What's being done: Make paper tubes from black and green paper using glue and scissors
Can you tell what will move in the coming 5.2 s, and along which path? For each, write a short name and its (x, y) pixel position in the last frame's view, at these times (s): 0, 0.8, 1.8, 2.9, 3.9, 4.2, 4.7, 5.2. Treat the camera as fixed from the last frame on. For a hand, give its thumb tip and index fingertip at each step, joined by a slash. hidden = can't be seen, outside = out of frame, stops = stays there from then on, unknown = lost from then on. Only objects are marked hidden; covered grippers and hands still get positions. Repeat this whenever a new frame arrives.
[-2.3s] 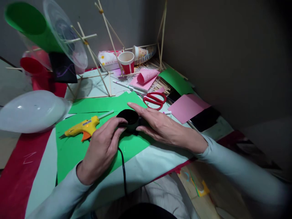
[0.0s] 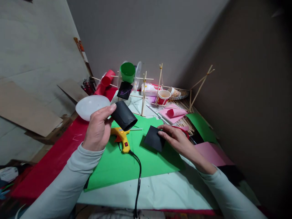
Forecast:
black paper tube: (124, 116) (140, 124) (141, 122) (144, 125) (142, 141) (142, 138) (147, 132) (151, 127)
left hand: (117, 105)/(115, 108) (133, 116)/(132, 118) (138, 125)/(137, 121) (139, 128)/(137, 119) (148, 145)/(145, 148) (148, 140)/(142, 139) (131, 119)/(128, 116) (137, 132)/(134, 128)
right hand: (158, 132)/(156, 132) (154, 122)/(148, 119) (155, 127)/(162, 120) (157, 129)/(166, 119) (146, 144)/(148, 143) (149, 140)/(153, 142) (153, 130)/(155, 135) (164, 130)/(165, 135)

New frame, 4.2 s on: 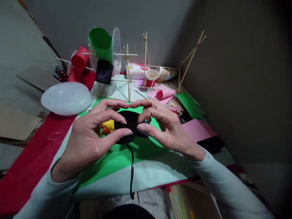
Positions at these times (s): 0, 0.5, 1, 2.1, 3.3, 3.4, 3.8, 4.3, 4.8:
black paper tube: (126, 127) (132, 119) (134, 112) (119, 122) (96, 110) (96, 110) (98, 110) (104, 113) (105, 114)
red-handled scissors: (175, 111) (175, 111) (175, 111) (175, 111) (164, 112) (166, 110) (162, 116) (139, 130) (140, 132)
left hand: (133, 128)/(127, 128) (110, 106)/(106, 102) (118, 120)/(115, 117) (116, 115)/(123, 109) (98, 105)/(98, 99) (97, 107)/(97, 100) (94, 108)/(93, 95) (98, 112)/(98, 97) (98, 115)/(98, 97)
right hand: (135, 128)/(139, 129) (140, 115)/(143, 121) (151, 114)/(152, 119) (132, 126)/(133, 127) (166, 116)/(166, 114) (166, 114)/(168, 110) (149, 123)/(151, 106) (121, 147)/(130, 125) (124, 145)/(130, 123)

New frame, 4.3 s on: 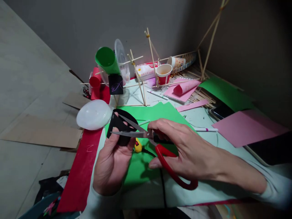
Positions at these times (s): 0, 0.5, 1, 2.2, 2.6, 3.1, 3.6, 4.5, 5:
black paper tube: (122, 127) (124, 127) (125, 127) (125, 128) (124, 129) (121, 130) (123, 130) (127, 132) (129, 132)
red-handled scissors: (160, 146) (162, 147) (164, 147) (164, 148) (163, 147) (159, 148) (162, 150) (166, 154) (168, 149)
left hand: (116, 127)/(114, 112) (117, 129)/(114, 112) (119, 128)/(114, 112) (123, 126)/(120, 116) (123, 126)/(122, 120) (121, 126)/(123, 124) (124, 126)/(125, 127) (128, 128)/(129, 121) (131, 129)/(134, 124)
right hand: (144, 165)/(149, 137) (147, 161)/(149, 134) (152, 154)/(150, 138) (152, 152)/(154, 145) (152, 151)/(151, 146) (148, 154)/(150, 140) (153, 152)/(152, 144) (151, 162)/(159, 145) (154, 155)/(160, 143)

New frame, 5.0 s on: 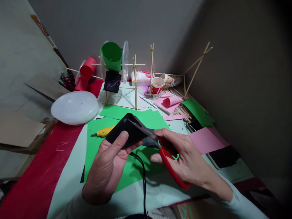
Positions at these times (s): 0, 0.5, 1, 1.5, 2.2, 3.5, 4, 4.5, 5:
black paper tube: (126, 130) (127, 131) (125, 132) (127, 141) (133, 146) (120, 139) (119, 139) (121, 138) (123, 137)
red-handled scissors: (162, 150) (163, 151) (175, 130) (180, 137) (182, 137) (157, 172) (153, 167) (154, 166) (157, 164)
left hand: (129, 128)/(133, 123) (127, 127)/(129, 118) (128, 128)/(130, 127) (132, 137)/(135, 132) (142, 143)/(143, 138) (123, 136)/(124, 137) (122, 136)/(124, 127) (122, 135)/(123, 128) (121, 134)/(123, 126)
right hand: (147, 156)/(154, 144) (147, 158)/(152, 145) (165, 132)/(166, 126) (169, 133)/(164, 129) (147, 144)/(148, 148) (145, 185)/(148, 155) (146, 177)/(147, 157) (149, 169)/(149, 163) (150, 172)/(151, 169)

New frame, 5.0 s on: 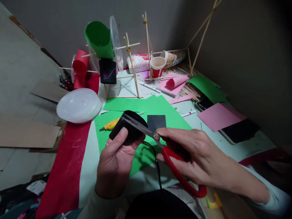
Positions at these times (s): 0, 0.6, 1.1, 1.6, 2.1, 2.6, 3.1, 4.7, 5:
black paper tube: (128, 127) (129, 127) (121, 131) (70, 151) (40, 165) (82, 149) (105, 120) (107, 125) (106, 125)
red-handled scissors: (166, 148) (171, 146) (184, 119) (180, 131) stops
yellow hot glue gun: (111, 125) (111, 125) (111, 125) (111, 125) (105, 136) (125, 115) (146, 93) (146, 113) (146, 114)
left hand: (125, 124)/(127, 116) (129, 125)/(128, 121) (126, 128)/(124, 124) (88, 147)/(74, 141) (57, 161)/(59, 161) (87, 151)/(94, 141) (109, 116)/(111, 110) (113, 127)/(112, 143) (111, 128)/(115, 130)
right hand: (160, 156)/(161, 153) (160, 149)/(156, 138) (186, 122)/(184, 117) (147, 132)/(147, 130) (125, 134)/(123, 126) (137, 123)/(140, 119) (159, 104)/(157, 103) (166, 126)/(154, 124) (164, 126)/(157, 126)

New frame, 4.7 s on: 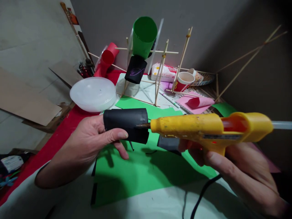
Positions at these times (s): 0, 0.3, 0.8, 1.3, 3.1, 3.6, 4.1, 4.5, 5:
black paper tube: (126, 125) (125, 125) (125, 123) (124, 121) (116, 118) (110, 115) (106, 109) (108, 111) (119, 125)
yellow hot glue gun: (212, 131) (210, 132) (216, 149) (218, 166) (223, 159) (193, 115) (156, 125) (150, 127) (150, 139)
left hand: (133, 130)/(125, 148) (132, 131)/(130, 134) (132, 129)/(131, 144) (131, 129)/(128, 145) (124, 123)/(122, 124) (119, 113)/(116, 112) (107, 107)/(103, 101) (110, 108)/(101, 103) (128, 127)/(122, 123)
right hand: (204, 152)/(185, 144) (204, 152)/(186, 147) (201, 167)/(197, 147) (194, 177)/(187, 143) (203, 175)/(184, 142) (196, 122)/(178, 133) (156, 122)/(149, 129) (149, 123)/(142, 131) (156, 143)/(155, 138)

